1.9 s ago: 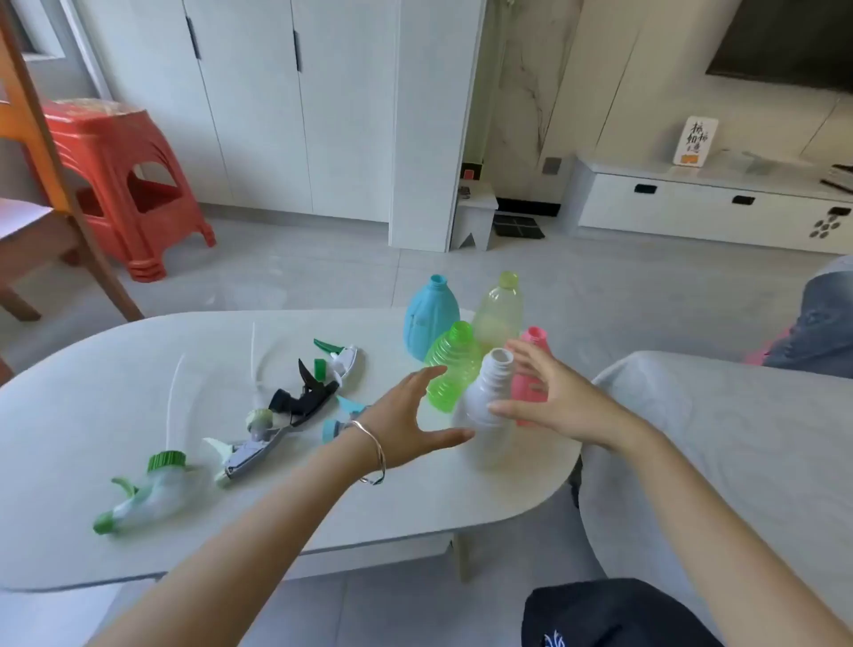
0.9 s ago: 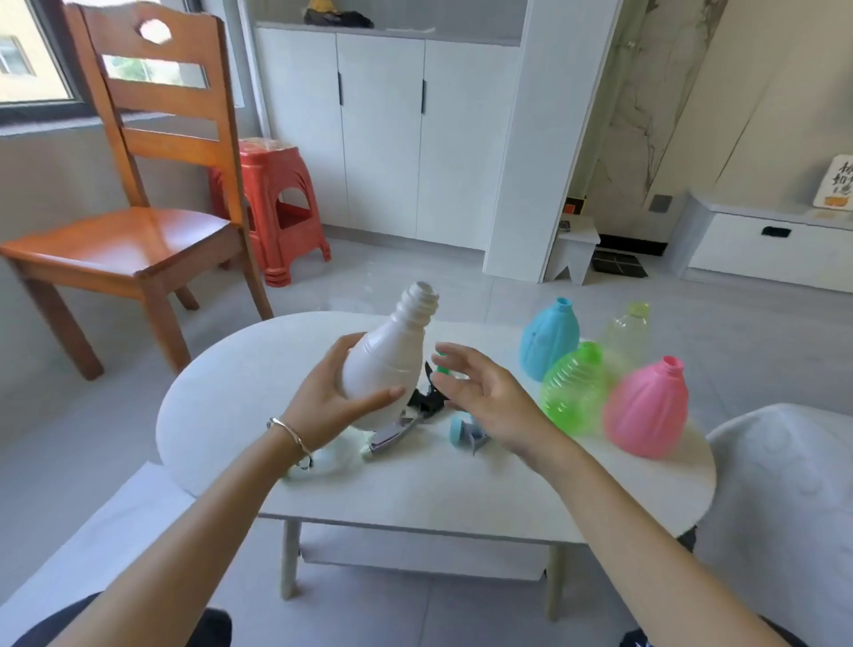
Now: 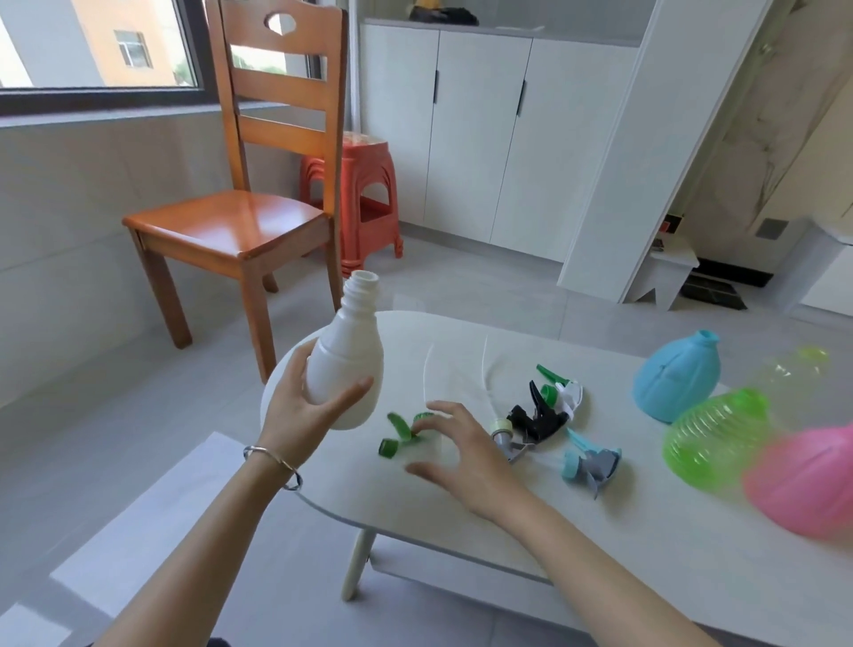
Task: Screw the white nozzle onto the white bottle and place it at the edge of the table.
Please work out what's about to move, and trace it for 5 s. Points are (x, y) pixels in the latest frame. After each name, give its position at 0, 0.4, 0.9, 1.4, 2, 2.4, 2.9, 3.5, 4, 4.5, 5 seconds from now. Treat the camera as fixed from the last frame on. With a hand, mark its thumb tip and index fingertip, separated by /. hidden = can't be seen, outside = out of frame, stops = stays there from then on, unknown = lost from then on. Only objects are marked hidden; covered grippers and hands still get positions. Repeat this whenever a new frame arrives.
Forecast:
white bottle: (346, 358) (372, 359) (383, 369) (419, 399) (428, 402) (432, 405) (442, 384) (437, 383) (436, 387) (428, 377) (425, 365)
translucent white nozzle with green tip: (411, 444) (539, 342) (624, 344) (575, 345) (553, 337) (560, 336) (570, 331) (562, 331) (559, 326) (546, 308) (547, 300)
left hand: (367, 384)/(339, 335) (394, 379)/(363, 337) (402, 394)/(368, 350) (425, 434)/(399, 373) (409, 372)/(423, 372) (402, 375)/(420, 387) (409, 374)/(420, 365) (403, 376)/(409, 357) (386, 355)/(415, 349) (405, 380)/(415, 358) (410, 398)/(412, 354)
right hand: (404, 463)/(408, 430) (552, 323)/(526, 321) (606, 330)/(588, 328) (546, 365)/(543, 352) (523, 368)/(515, 340) (535, 367)/(525, 350) (542, 360)/(532, 351) (537, 355)/(528, 347) (528, 343)/(522, 341) (520, 325)/(508, 316) (517, 305)/(507, 309)

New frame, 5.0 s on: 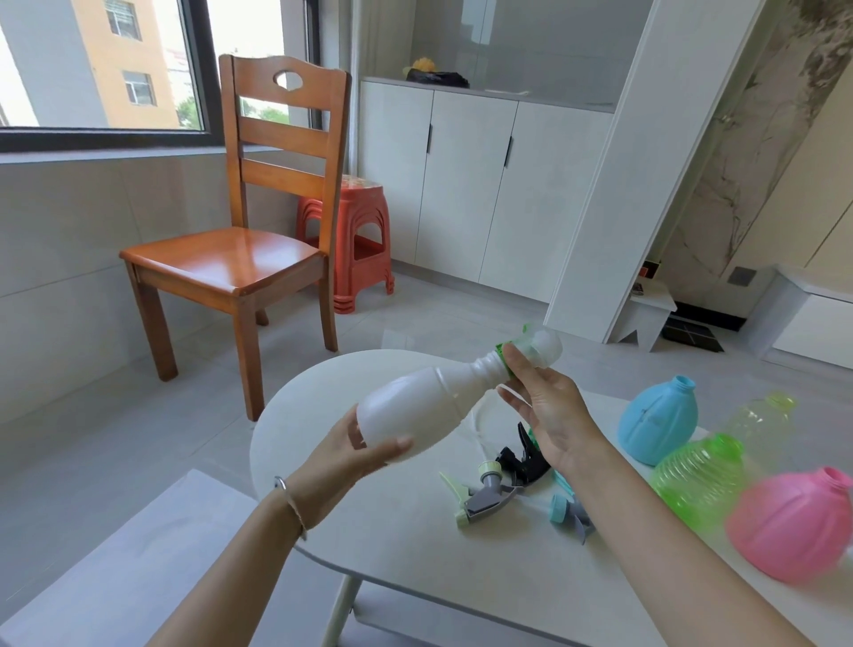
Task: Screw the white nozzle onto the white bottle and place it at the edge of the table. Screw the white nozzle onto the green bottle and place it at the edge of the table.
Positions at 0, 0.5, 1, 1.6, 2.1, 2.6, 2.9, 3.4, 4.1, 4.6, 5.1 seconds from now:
white bottle: (420, 408) (394, 442) (374, 428) (351, 374) (329, 355) stops
translucent white nozzle with green tip: (534, 348) (462, 325) (432, 304) (397, 273) (341, 280) (337, 280) (331, 277) stops
green ribbed bottle: (698, 480) (698, 480) (698, 480) (698, 480) (698, 480) (698, 480) (698, 480) (698, 480) (673, 484) (609, 437) (462, 381)
left hand: (405, 441)/(406, 397) (365, 431)/(414, 442) (366, 441)/(390, 415) (308, 346)/(317, 337) (281, 398)/(254, 377) (284, 393)/(261, 371) (307, 383)/(286, 360) (496, 421)/(474, 378) (583, 450)/(571, 409) (623, 457)/(575, 402) (472, 372)/(459, 373)
right hand: (507, 352)/(497, 355) (458, 343)/(431, 350) (422, 326)/(399, 334) (339, 369)/(353, 343) (307, 357)/(340, 331) (304, 359)/(340, 328) (335, 350)/(370, 322) (597, 413)/(618, 373) (659, 466)/(706, 428) (631, 425)/(640, 409) (582, 419)/(589, 416)

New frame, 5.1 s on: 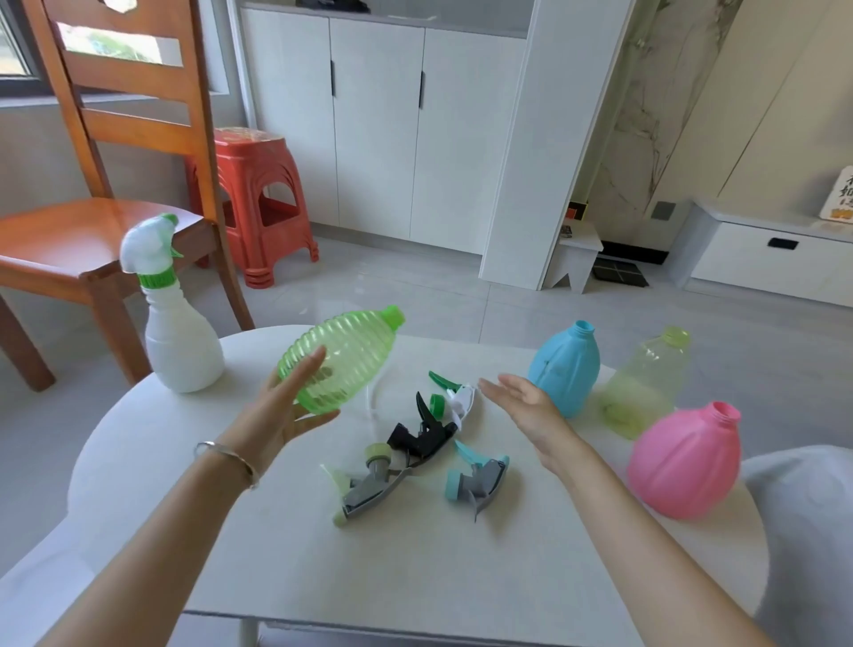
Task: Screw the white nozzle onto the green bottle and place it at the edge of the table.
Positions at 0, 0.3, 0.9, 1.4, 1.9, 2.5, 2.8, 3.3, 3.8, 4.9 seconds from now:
green ribbed bottle: (340, 358) (327, 367) (332, 360) (342, 356) (352, 368) (350, 372) (400, 397) (395, 403) (406, 388) (393, 406)
white nozzle with dark green trigger: (456, 402) (456, 402) (461, 412) (510, 379) (579, 372) (583, 376) (522, 383) (510, 373) (522, 354) (498, 362)
left hand: (326, 350)/(330, 349) (311, 357)/(318, 354) (315, 359)/(322, 346) (327, 349)/(328, 345) (335, 360)/(334, 359) (330, 358)/(332, 357) (379, 387)/(384, 381) (372, 375)/(377, 379) (367, 375)/(377, 357) (371, 427)/(376, 381)
right hand: (476, 382)/(491, 375) (445, 392)/(468, 369) (441, 415)/(466, 401) (487, 384)/(505, 378) (571, 362)/(568, 351) (572, 358)/(566, 350) (516, 369)/(509, 362) (471, 406)/(481, 377) (489, 381)/(487, 359) (472, 388)/(468, 372)

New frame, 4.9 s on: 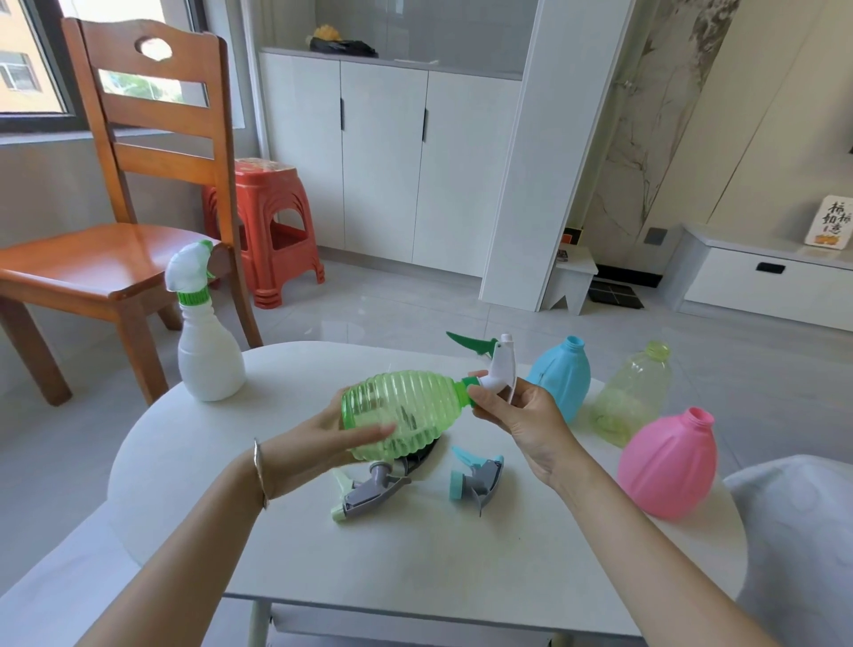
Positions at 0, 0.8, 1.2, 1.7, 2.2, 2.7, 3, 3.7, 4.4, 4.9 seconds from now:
green ribbed bottle: (403, 412) (398, 403) (404, 406) (401, 399) (400, 406) (367, 386) (311, 359) (273, 368) stops
white nozzle with dark green trigger: (497, 370) (494, 368) (498, 368) (503, 367) (493, 359) (463, 333) (380, 283) (284, 295) (268, 299) (260, 297)
left hand: (388, 423)/(388, 388) (373, 379)/(379, 373) (377, 392)/(384, 372) (386, 410)/(382, 360) (378, 385)/(392, 398) (345, 380)/(356, 371) (271, 339)/(308, 348) (173, 385)/(165, 384) (182, 392)/(162, 380) (200, 384)/(179, 370)
right hand: (475, 392)/(470, 380) (469, 390)/(466, 377) (474, 386)/(470, 378) (473, 381)/(467, 376) (457, 374)/(447, 367) (427, 356)/(421, 353) (316, 351)/(334, 313) (251, 375)/(283, 330) (241, 374)/(279, 329) (262, 358)/(304, 316)

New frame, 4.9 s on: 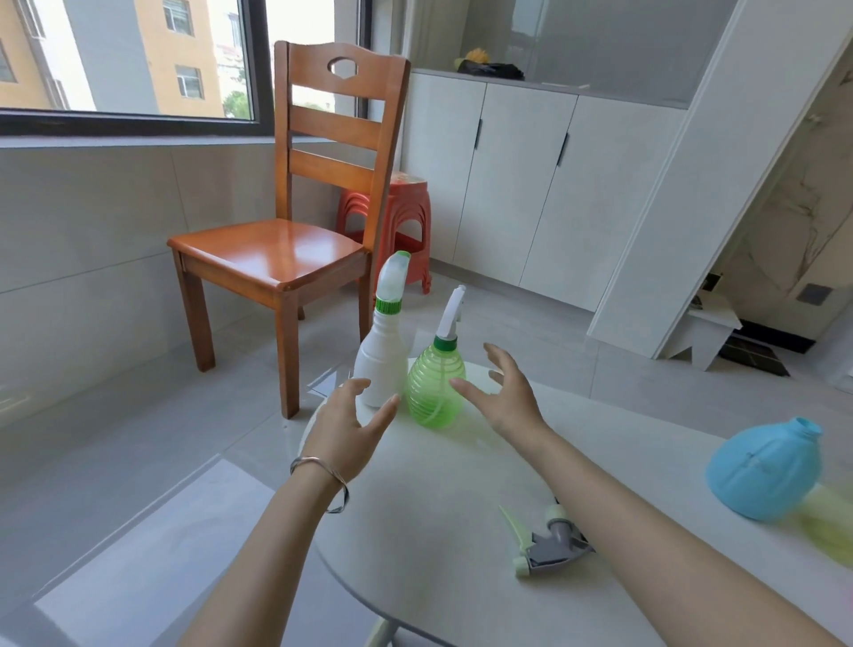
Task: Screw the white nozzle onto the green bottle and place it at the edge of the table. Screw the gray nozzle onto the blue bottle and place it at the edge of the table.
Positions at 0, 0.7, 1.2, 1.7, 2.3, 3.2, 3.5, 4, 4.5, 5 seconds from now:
blue bottle: (765, 468) (765, 468) (747, 468) (672, 442) (582, 430) (598, 444) (581, 452) (616, 484) (608, 486) (616, 490)
gray nozzle with blue trigger: (667, 568) (667, 568) (667, 568) (667, 568) (667, 568) (738, 521) (808, 476) (757, 481) (745, 475) (743, 467)
left hand: (396, 395)/(369, 375) (627, 457)/(596, 421) (646, 460)/(623, 431) (669, 449)/(629, 420) (602, 445)/(578, 408) (621, 462)/(595, 420) (608, 464)/(573, 421) (642, 493)/(605, 457) (613, 454)/(605, 475) (614, 450)/(612, 492)
right hand: (450, 379)/(485, 340) (756, 484)/(837, 430) (729, 461)/(792, 435) (701, 438)/(702, 409) (677, 618)/(656, 549) (749, 523)/(747, 533) (836, 487)/(824, 485) (784, 493)/(766, 480) (752, 491)/(745, 473) (740, 479)/(753, 464)

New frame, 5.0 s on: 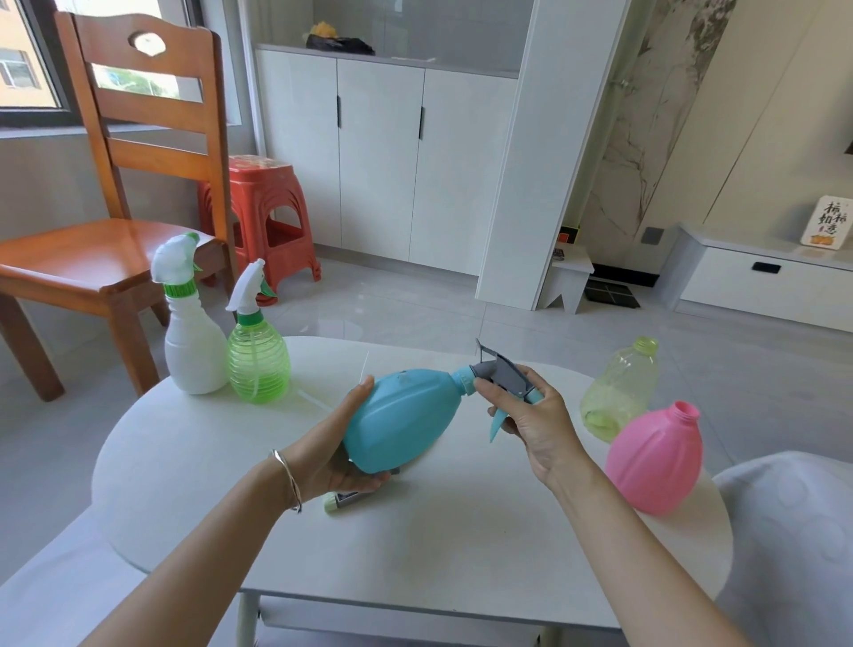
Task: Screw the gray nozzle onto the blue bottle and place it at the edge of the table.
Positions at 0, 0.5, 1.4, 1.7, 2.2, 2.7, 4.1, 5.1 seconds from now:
blue bottle: (403, 419) (413, 415) (419, 403) (418, 404) (412, 406) (349, 380) (120, 406) (127, 401)
gray nozzle with blue trigger: (501, 378) (514, 367) (522, 369) (521, 368) (516, 366) (465, 332) (116, 323) (126, 317)
left hand: (375, 383)/(400, 422) (380, 382)/(413, 423) (406, 412)/(405, 386) (406, 414)/(405, 387) (409, 440)/(391, 379) (352, 426)/(327, 352) (166, 432)/(103, 382) (164, 407)/(77, 352)
right hand: (476, 386)/(490, 372) (472, 380)/(473, 357) (482, 372)/(478, 357) (481, 373)/(477, 357) (476, 369)/(474, 357) (416, 339)/(425, 332) (138, 388)/(143, 376) (192, 376)/(204, 367)

